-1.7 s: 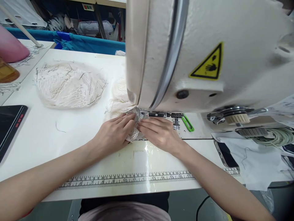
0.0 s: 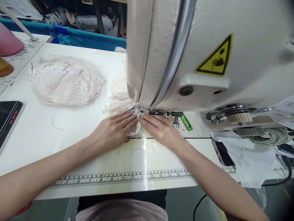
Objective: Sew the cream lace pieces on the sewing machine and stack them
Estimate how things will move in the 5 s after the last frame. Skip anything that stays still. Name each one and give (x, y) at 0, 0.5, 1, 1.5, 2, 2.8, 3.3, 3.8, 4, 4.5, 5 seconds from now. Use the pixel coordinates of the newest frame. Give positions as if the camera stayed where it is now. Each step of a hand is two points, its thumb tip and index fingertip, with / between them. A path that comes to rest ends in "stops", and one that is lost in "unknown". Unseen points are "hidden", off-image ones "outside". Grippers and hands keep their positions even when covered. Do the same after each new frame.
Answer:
cream lace piece: (130, 117) (129, 114) (128, 112) (127, 111) (127, 111) (126, 110) (125, 108) (124, 107) (124, 106) stops
left hand: (129, 129)/(140, 120) (129, 127)/(137, 118) (135, 130)/(139, 117) (137, 130)/(140, 118) (134, 130)/(142, 123) (132, 126)/(139, 118) (134, 127)/(140, 118) stops
right hand: (148, 123)/(139, 123) (145, 125)/(139, 127) (148, 124)/(142, 125) (149, 123)/(144, 122) (150, 122)/(144, 119) (144, 124)/(139, 127) (147, 123)/(140, 124) (151, 121)/(143, 122) (149, 122)/(141, 121) (147, 117)/(144, 117) (143, 126)/(142, 120)

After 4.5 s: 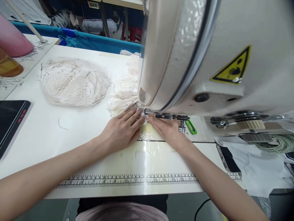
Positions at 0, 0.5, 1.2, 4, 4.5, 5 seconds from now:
cream lace piece: (128, 107) (127, 107) (126, 106) (134, 101) (134, 101) hidden
cream lace piece: (75, 82) (75, 82) (75, 82) (85, 90) (115, 118) (151, 153)
left hand: (141, 128)/(145, 118) (140, 129)/(144, 119) (141, 127)/(143, 116) (111, 111)/(108, 111) unknown
right hand: (151, 119)/(148, 120) (147, 129)/(146, 122) (144, 128)/(144, 119) (156, 124)/(150, 123) (154, 123)/(150, 121) (148, 138)/(150, 140)

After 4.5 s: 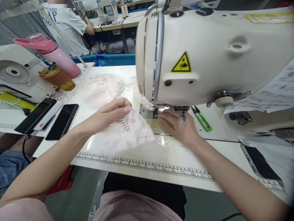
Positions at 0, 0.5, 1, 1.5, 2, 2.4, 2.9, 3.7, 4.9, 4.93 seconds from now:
cream lace piece: (128, 110) (154, 136) (155, 139) (140, 136) (146, 129) (146, 122) (145, 120) (146, 120) (145, 117) (146, 116)
right hand: (161, 117)/(159, 116) (154, 128)/(157, 131) (156, 125)/(156, 129) (158, 121)/(155, 120) (166, 122)/(157, 124) (162, 122)/(155, 120) unknown

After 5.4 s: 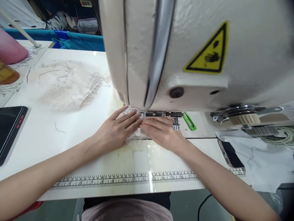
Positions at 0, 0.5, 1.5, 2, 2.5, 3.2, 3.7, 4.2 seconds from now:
cream lace piece: (132, 123) (131, 122) (130, 122) (128, 121) (129, 119) (130, 118) stops
left hand: (129, 130)/(143, 120) (128, 129)/(143, 120) (129, 128)/(143, 122) (124, 125)/(139, 121) (128, 129)/(138, 119) (130, 129)/(138, 118) (132, 129)/(140, 117) (130, 126)/(135, 127)
right hand: (147, 126)/(141, 128) (148, 127)/(141, 128) (149, 124)/(143, 126) (144, 126)/(138, 127) (149, 125)/(143, 127) (150, 123)/(144, 123) stops

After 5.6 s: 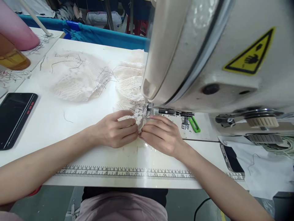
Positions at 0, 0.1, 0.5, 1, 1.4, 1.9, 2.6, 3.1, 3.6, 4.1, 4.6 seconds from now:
cream lace piece: (134, 115) (133, 116) (134, 117) (136, 118) (135, 117) (135, 117) (133, 112) (133, 109) (133, 108) stops
right hand: (145, 133)/(142, 137) (144, 133)/(142, 137) (144, 133)/(142, 135) (145, 131)/(143, 134) (151, 129)/(147, 132) (155, 125)/(151, 127) (153, 125)/(147, 127) (154, 122)/(147, 125) (155, 122)/(146, 120) (154, 119)/(149, 114) (157, 117)/(151, 112)

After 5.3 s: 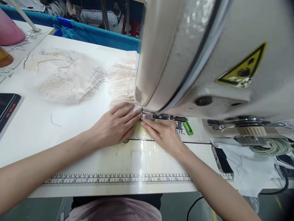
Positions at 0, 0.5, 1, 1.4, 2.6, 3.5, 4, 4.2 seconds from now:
cream lace piece: (67, 77) (67, 77) (67, 77) (67, 77) (111, 163) (129, 138) stops
left hand: (135, 126)/(141, 117) (134, 125)/(140, 116) (135, 126)/(139, 114) (117, 107)/(115, 103) (123, 122)/(119, 126) (142, 133)/(147, 121) stops
right hand: (146, 126)/(142, 119) (144, 125)/(141, 116) (150, 122)/(147, 114) (155, 125)/(149, 118) (154, 118)/(150, 117) (151, 123)/(143, 119) (153, 123)/(143, 118) (152, 123)/(143, 117)

